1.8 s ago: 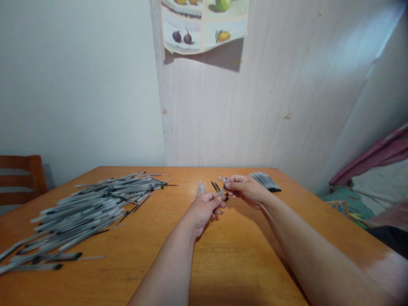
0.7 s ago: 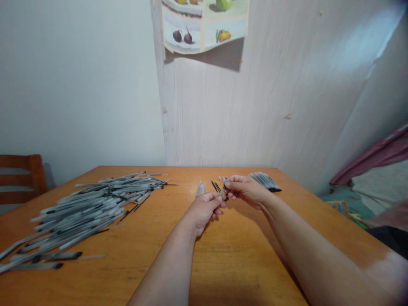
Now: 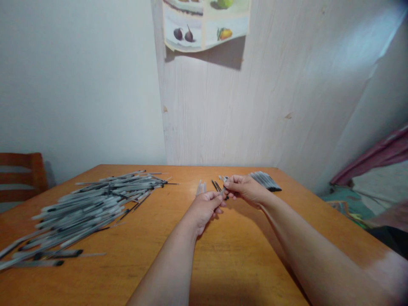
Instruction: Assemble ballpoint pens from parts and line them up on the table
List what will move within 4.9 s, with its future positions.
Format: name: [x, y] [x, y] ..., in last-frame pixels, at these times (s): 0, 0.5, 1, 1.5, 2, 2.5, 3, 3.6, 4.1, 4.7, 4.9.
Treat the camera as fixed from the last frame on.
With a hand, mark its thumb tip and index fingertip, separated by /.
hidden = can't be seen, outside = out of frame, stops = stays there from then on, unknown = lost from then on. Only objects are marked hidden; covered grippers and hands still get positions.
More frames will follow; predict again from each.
right hand: [224, 184]/[228, 190] [223, 181]/[225, 186] [221, 183]/[228, 190] [224, 181]/[225, 187] [225, 180]/[222, 184] [225, 179]/[222, 183] [225, 179]/[222, 185] [225, 180]/[222, 184] [221, 182]/[226, 188] stops

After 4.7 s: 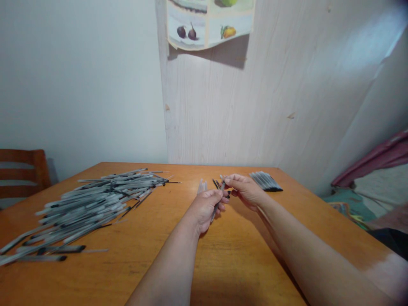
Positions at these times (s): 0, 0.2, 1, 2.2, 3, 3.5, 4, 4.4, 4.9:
translucent grey ballpoint pen: [219, 199] [218, 197] [216, 193] [212, 193] [206, 191] stops
left hand: [225, 191]/[227, 196] [225, 192]/[225, 196] [225, 193]/[223, 197] [217, 189]/[217, 191] [211, 186]/[210, 188] stops
right hand: [226, 181]/[226, 185] [225, 181]/[228, 186] [223, 180]/[227, 186] [232, 178]/[233, 183] [234, 199]/[228, 199] [232, 198]/[234, 198] [234, 200]/[231, 198] [232, 203]/[232, 201] [233, 203]/[234, 202]

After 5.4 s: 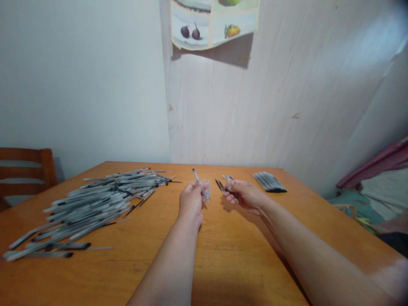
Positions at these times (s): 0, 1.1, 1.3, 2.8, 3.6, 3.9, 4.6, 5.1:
small black pen end cap: [226, 189] [214, 195] [213, 195] [236, 195] [232, 200] [232, 200] [232, 200] hidden
small translucent pen end plug: hidden hidden hidden [239, 189] [239, 189] [240, 191] [233, 188] [217, 194]
left hand: [205, 181]/[204, 184] [198, 180]/[198, 182] [199, 180]/[199, 183] [196, 180]/[195, 184] stops
right hand: [228, 189]/[227, 188] [216, 197]/[218, 194] [216, 198]/[218, 194] [238, 197]/[239, 199] [245, 190]/[245, 191] [240, 190]/[242, 192] [236, 185]/[235, 183] [219, 197]/[220, 193]

